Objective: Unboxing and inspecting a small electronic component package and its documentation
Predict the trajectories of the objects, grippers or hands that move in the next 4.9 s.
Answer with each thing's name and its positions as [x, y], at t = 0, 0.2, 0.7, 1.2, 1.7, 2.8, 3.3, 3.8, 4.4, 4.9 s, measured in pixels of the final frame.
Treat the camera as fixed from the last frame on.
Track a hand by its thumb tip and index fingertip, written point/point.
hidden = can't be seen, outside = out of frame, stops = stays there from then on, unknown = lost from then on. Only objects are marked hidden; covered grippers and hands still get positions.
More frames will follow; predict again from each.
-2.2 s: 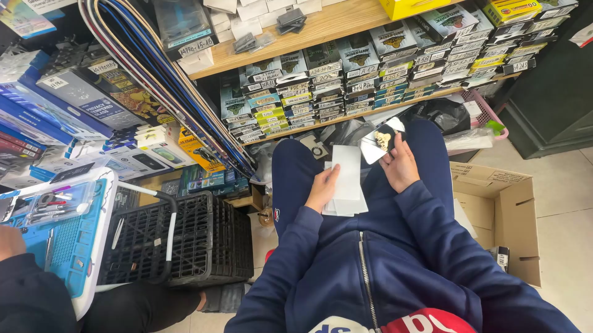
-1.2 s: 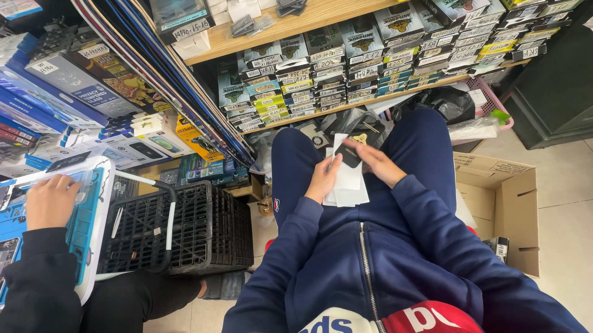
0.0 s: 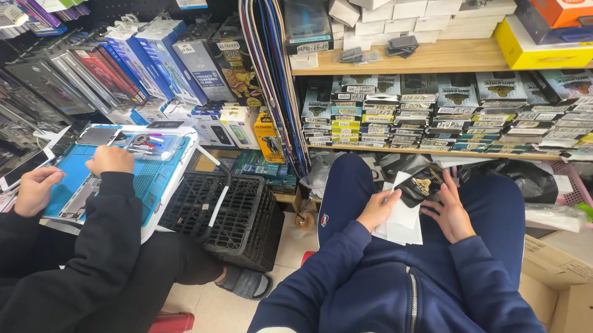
right hand: [442, 184]/[443, 170] [417, 192]/[409, 182] [440, 184]/[439, 170] [409, 196]/[400, 186] [412, 195]/[412, 178] [436, 185]/[443, 168] [426, 187]/[422, 174] [407, 202]/[398, 197] [408, 206]/[404, 191] [412, 201]/[408, 185]

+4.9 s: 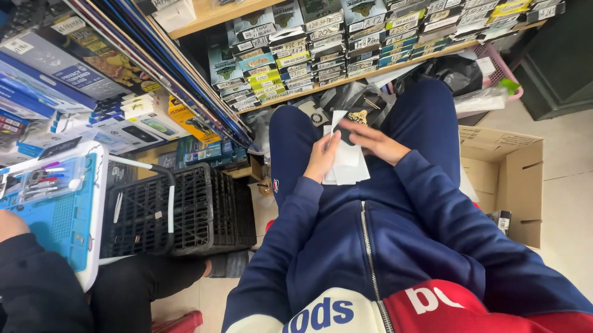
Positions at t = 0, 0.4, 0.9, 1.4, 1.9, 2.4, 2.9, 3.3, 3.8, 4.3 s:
black screen protector with gold logo: [359, 120] [357, 118] [355, 117] [354, 118] [354, 118] [364, 119] [357, 129] [382, 104] [376, 110] [387, 100]
white paper sleeve: [346, 150] [346, 149] [344, 147] [344, 147] [345, 149] [346, 152] [346, 163] [346, 156] [352, 158] [354, 158]
left hand: [341, 132]/[345, 129] [342, 131]/[344, 128] [341, 130]/[343, 128] [337, 131]/[342, 130] [339, 132]/[343, 129] [351, 136]/[351, 133] [346, 129]/[348, 132] [351, 133]/[349, 135] [354, 139]/[353, 139] [358, 140]/[356, 140]
right hand: [346, 136]/[339, 122] [368, 113]/[375, 92] [372, 107]/[371, 92] [356, 121]/[346, 116] [350, 130]/[340, 123] [362, 114]/[362, 116] [355, 120]/[356, 126] [384, 102]/[386, 115] [379, 104]/[375, 110] [392, 98]/[386, 106]

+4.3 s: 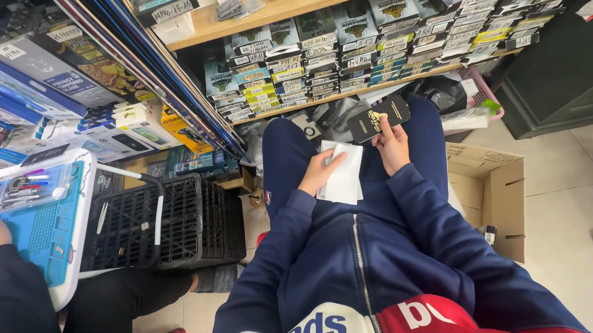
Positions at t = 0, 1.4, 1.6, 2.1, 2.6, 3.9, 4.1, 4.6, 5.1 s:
black screen protector with gold logo: [378, 118] [354, 139] [351, 143] [348, 138] [352, 128] [352, 127] [349, 128] hidden hidden
white paper sleeve: [346, 173] [340, 176] [340, 176] [338, 174] [341, 162] [340, 162] [339, 161] [345, 159] [509, 159]
left hand: [350, 155]/[348, 156] [346, 151]/[342, 153] [342, 151]/[341, 152] [341, 149]/[343, 157] [345, 152]/[344, 155] [344, 151]/[343, 152] [343, 150]/[341, 152] [339, 153]/[335, 153] [346, 156]/[348, 157]
right hand: [382, 116]/[377, 124] [359, 133]/[365, 117] [359, 132]/[361, 119] [353, 138]/[356, 127] [360, 130]/[362, 119] [358, 130]/[357, 125] [354, 129]/[354, 126] [345, 146]/[349, 137] [525, 164]/[540, 160]

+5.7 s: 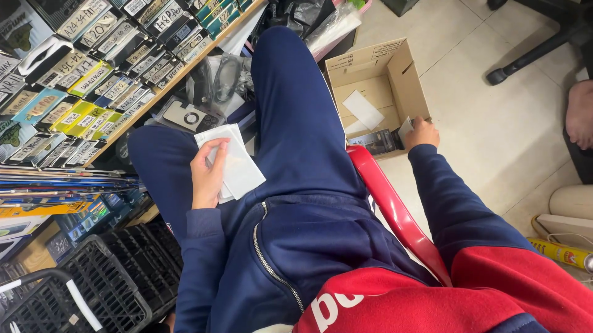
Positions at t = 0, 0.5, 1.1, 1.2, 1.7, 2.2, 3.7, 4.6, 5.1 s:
stack of white paper sleeves: [231, 163] [230, 164] [226, 160] [225, 159] [228, 159] [229, 140] [231, 146] [220, 156] [219, 154]
black screen protector with gold logo: hidden hidden hidden hidden hidden hidden hidden [218, 98] [239, 67]
left hand: [225, 143]/[229, 139] [225, 144]/[228, 140] [212, 146]/[211, 130] [212, 143]/[208, 128] [219, 141]/[207, 125] [225, 137]/[219, 128] [221, 136]/[224, 132] [219, 144]/[221, 142] [214, 140]/[218, 139]
right hand: [412, 133]/[416, 129] [410, 137]/[411, 135] [262, 64]/[257, 60] [224, 83]/[219, 79] [224, 120]/[224, 106] [228, 121]/[238, 116] [237, 68]/[233, 87] [206, 94]/[212, 101] [244, 58]/[244, 63]

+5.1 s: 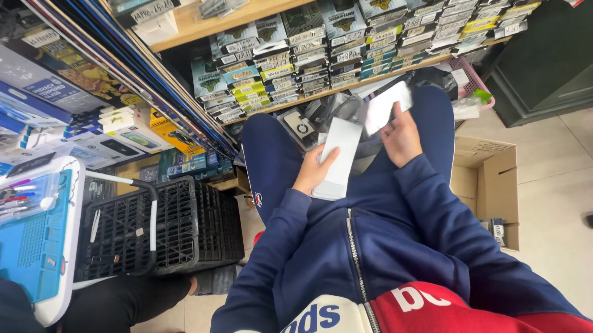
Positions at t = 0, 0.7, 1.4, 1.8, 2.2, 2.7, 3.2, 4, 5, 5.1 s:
black screen protector with gold logo: [385, 107] [345, 125] [344, 125] [341, 123] [343, 125] [345, 126] [348, 130] [346, 127] [337, 122] [340, 125]
left hand: [341, 148]/[340, 150] [336, 146]/[338, 148] [332, 147]/[335, 147] [329, 143]/[332, 142] [332, 143]/[336, 144] [334, 144]/[337, 145] [338, 147]/[339, 145] [336, 146]/[337, 144] [327, 142]/[331, 144] [330, 142]/[334, 146]
right hand: [395, 102]/[390, 106] [342, 136]/[333, 125] [338, 142]/[328, 138] [335, 141]/[326, 137] [357, 122]/[356, 104] [361, 119]/[359, 103] [355, 122]/[351, 104] [348, 129]/[346, 111] [351, 123]/[341, 118] [362, 116]/[357, 103]

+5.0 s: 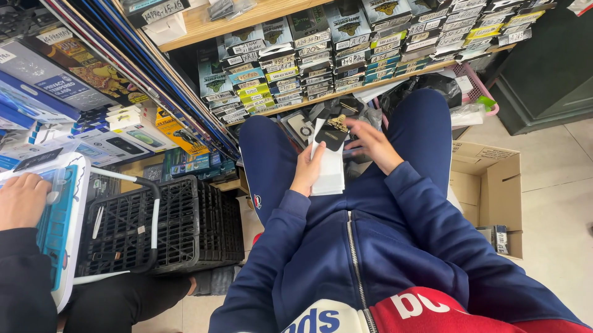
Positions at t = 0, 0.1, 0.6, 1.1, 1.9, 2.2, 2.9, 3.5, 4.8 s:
black screen protector with gold logo: [339, 123] [342, 127] [333, 120] [346, 129] [349, 130] [353, 132] [345, 129] [339, 125] [347, 130]
left hand: [329, 143]/[333, 145] [332, 143]/[336, 147] [326, 142]/[330, 145] [336, 146]/[337, 147] [335, 151]/[336, 147] [342, 150]/[341, 146] [332, 148]/[333, 145] [329, 144]/[331, 141] [337, 148]/[338, 146]
right hand: [354, 124]/[344, 119] [364, 117]/[360, 104] [343, 139]/[331, 141] [339, 144]/[332, 127] [333, 157]/[323, 142] [362, 122]/[367, 102] [334, 148]/[327, 133] [335, 147]/[326, 137] [348, 129]/[343, 113]

